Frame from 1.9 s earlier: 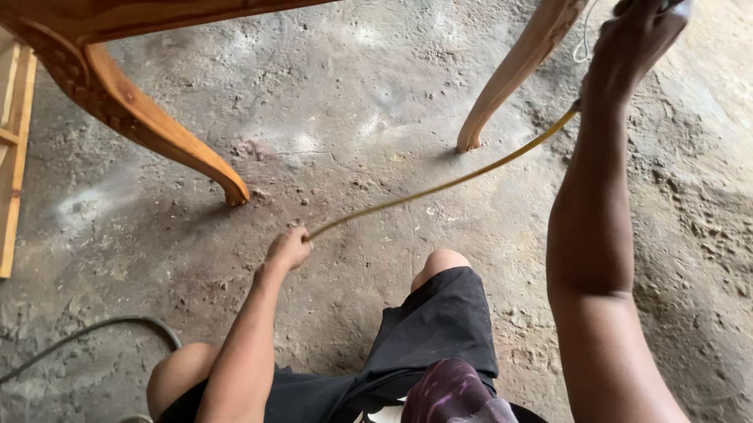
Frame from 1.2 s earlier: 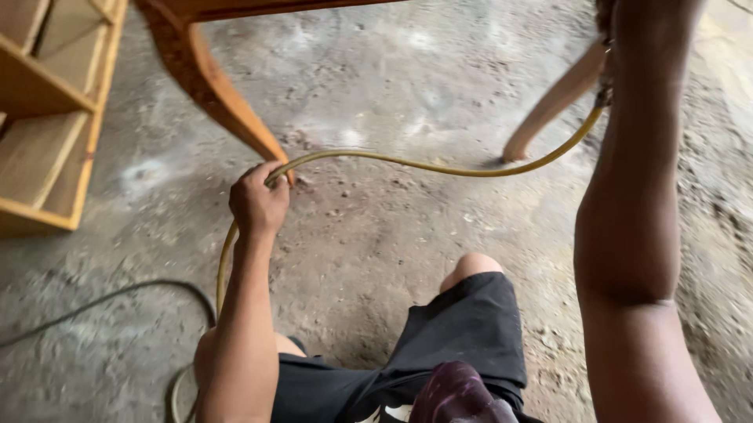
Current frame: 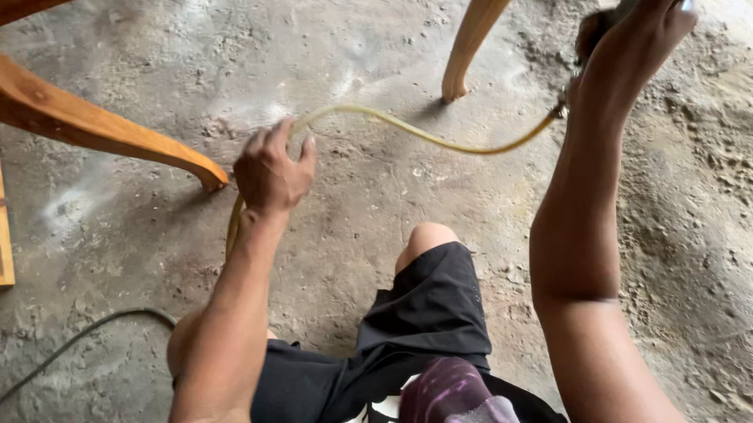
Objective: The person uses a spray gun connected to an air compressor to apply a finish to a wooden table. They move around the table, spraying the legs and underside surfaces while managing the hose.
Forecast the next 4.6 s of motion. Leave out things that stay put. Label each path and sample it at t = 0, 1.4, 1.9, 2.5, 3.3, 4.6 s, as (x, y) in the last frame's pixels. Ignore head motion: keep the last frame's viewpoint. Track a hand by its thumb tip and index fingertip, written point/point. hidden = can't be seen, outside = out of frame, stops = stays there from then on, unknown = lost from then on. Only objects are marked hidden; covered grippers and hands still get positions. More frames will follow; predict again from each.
metal spray gun with paint cup: (600, 26) (503, 124) (437, 106) (498, 38) (499, 54) outside
long yellowish air hose: (400, 125) (395, 165) (405, 160) (426, 116) (339, 112) (296, 105)
left hand: (312, 140)/(292, 120) (385, 146)/(376, 132) (393, 148)/(381, 142) (383, 115)/(374, 111) (324, 94)/(310, 89) (68, 237)/(71, 213)
right hand: outside (484, 138)/(473, 148) (423, 136)/(441, 141) (490, 49)/(508, 53) (473, 70)/(447, 80) outside

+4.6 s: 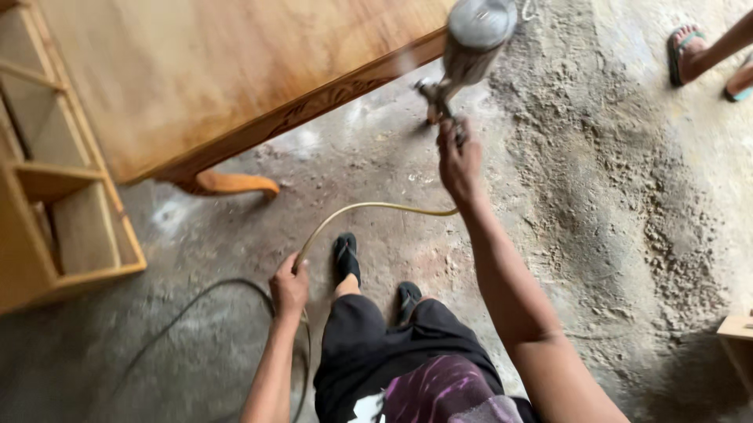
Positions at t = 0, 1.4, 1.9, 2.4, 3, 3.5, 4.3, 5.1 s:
metal spray gun with paint cup: (459, 73) (205, 368) (7, 159) (68, 154) outside outside outside outside
long yellowish air hose: (365, 204) outside outside outside outside outside outside outside
left hand: (303, 260)/(297, 251) outside outside outside outside outside outside outside
right hand: (447, 122)/(439, 134) (156, 324)/(172, 313) outside (48, 104)/(67, 109) outside outside outside outside

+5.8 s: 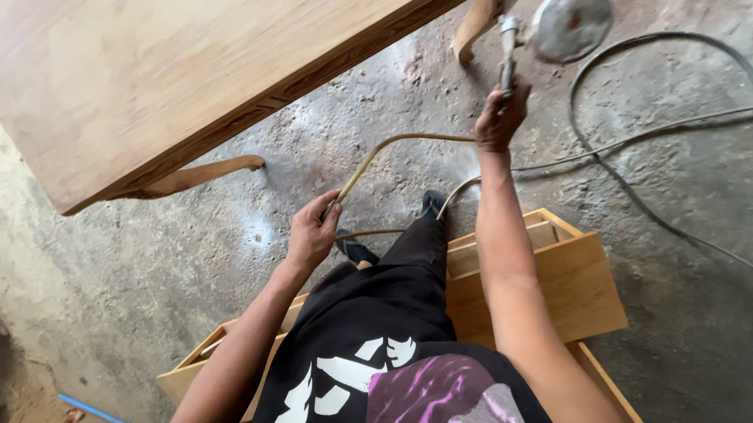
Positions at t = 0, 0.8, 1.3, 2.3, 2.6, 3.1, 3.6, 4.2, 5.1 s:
metal spray gun with paint cup: (535, 38) (248, 188) (127, 252) (471, 58) (575, 25) (395, 88) (176, 185) (193, 187) (555, 30)
long yellowish air hose: (394, 139) (209, 240) (161, 291) (350, 182) (386, 165) (297, 206) (186, 267) (198, 262) (398, 154)
left hand: (340, 206)/(336, 191) (198, 297)/(196, 284) (174, 330)/(175, 321) (293, 233)/(293, 227) (322, 232)/(320, 216) (255, 259)/(256, 250) (184, 314)/(186, 308) (197, 304)/(200, 300) (341, 211)/(337, 195)
right hand: (500, 92)/(508, 77) (247, 218)/(257, 187) (157, 271)/(158, 248) (457, 110)/(465, 114) (561, 53)/(562, 58) (394, 127)/(402, 135) (196, 218)/(208, 212) (208, 220)/(224, 212) (537, 67)/(542, 75)

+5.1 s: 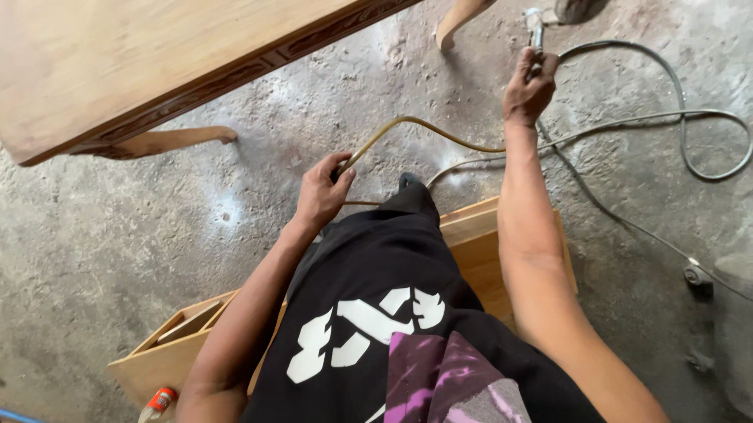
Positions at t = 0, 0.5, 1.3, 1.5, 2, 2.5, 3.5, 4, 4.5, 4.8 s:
metal spray gun with paint cup: (547, 19) (498, 10) (125, 180) (43, 223) (109, 124) (353, 40) (592, 35) (451, 99) (449, 125) (478, 86)
long yellowish air hose: (409, 119) (373, 92) (108, 241) (48, 281) (126, 227) (254, 169) (412, 86) (376, 105) (357, 116) (403, 68)
left hand: (351, 171)/(347, 156) (320, 168)/(316, 160) (86, 301)/(89, 296) (16, 351)/(17, 347) (70, 281)/(69, 276) (181, 204)/(177, 196) (329, 115)/(337, 95) (334, 111)/(342, 102) (317, 125)/(317, 119) (354, 55)/(350, 57)
right hand: (531, 50)/(532, 60) (466, 56)/(473, 46) (145, 214)/(152, 190) (74, 250)/(81, 223) (124, 162)/(157, 161) (349, 82)/(371, 94) (555, 68)/(536, 73) (420, 115)/(428, 109) (417, 142)/(416, 137) (483, 94)/(484, 80)

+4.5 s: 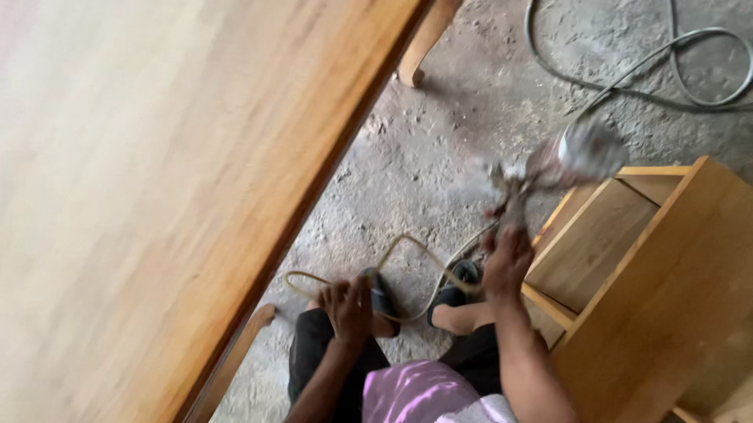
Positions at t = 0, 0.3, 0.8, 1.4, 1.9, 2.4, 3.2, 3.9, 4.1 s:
metal spray gun with paint cup: (541, 176) (549, 106) (488, 105) (477, 101) (463, 100) (468, 80) (546, 92) (489, 124) (458, 106)
long yellowish air hose: (406, 236) (408, 138) (381, 172) (401, 171) (408, 165) (407, 166) (444, 151) (427, 148) (415, 155)
left hand: (368, 280)/(364, 274) (351, 169)/(348, 174) (364, 166)/(362, 171) (392, 170)/(388, 176) (400, 167)/(398, 172) (390, 176)/(388, 178) (391, 161)/(386, 166) (379, 165)/(375, 167) (376, 168)/(374, 170)
right hand: (516, 225)/(501, 215) (572, 112)/(546, 93) (495, 120)/(467, 126) (470, 117)/(457, 119) (467, 119)/(455, 115) (480, 78)/(461, 94) (559, 104)/(538, 105) (478, 145)/(493, 132) (452, 144)/(465, 136)

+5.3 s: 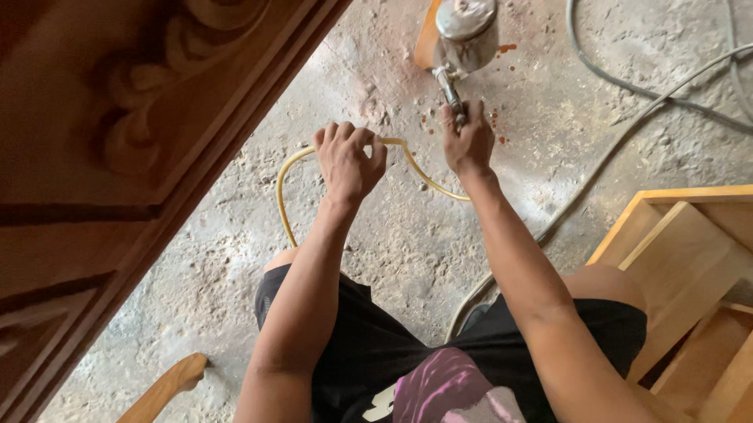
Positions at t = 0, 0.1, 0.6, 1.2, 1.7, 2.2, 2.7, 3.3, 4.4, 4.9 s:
metal spray gun with paint cup: (456, 61) (477, 44) (435, 120) (406, 133) (427, 110) (495, 93) (571, 92) (428, 92) (382, 133) (395, 139)
long yellowish air hose: (412, 160) (411, 156) (318, 170) stops
left hand: (376, 137)/(372, 143) (374, 136)/(368, 140) (433, 141)/(404, 97) (415, 116)/(366, 84) (395, 140)/(392, 141) (374, 129)/(373, 122) (384, 127)/(384, 118) (414, 141)/(423, 147) (393, 173)/(402, 154) (398, 176)/(404, 158)
right hand: (448, 106)/(459, 115) (464, 98)/(468, 110) (437, 184)/(441, 167) (418, 194)/(418, 175) (426, 167)/(429, 174) (524, 150)/(500, 129) (569, 157)/(551, 147) (425, 159)/(433, 138) (420, 180)/(447, 142) (480, 140)/(441, 126)

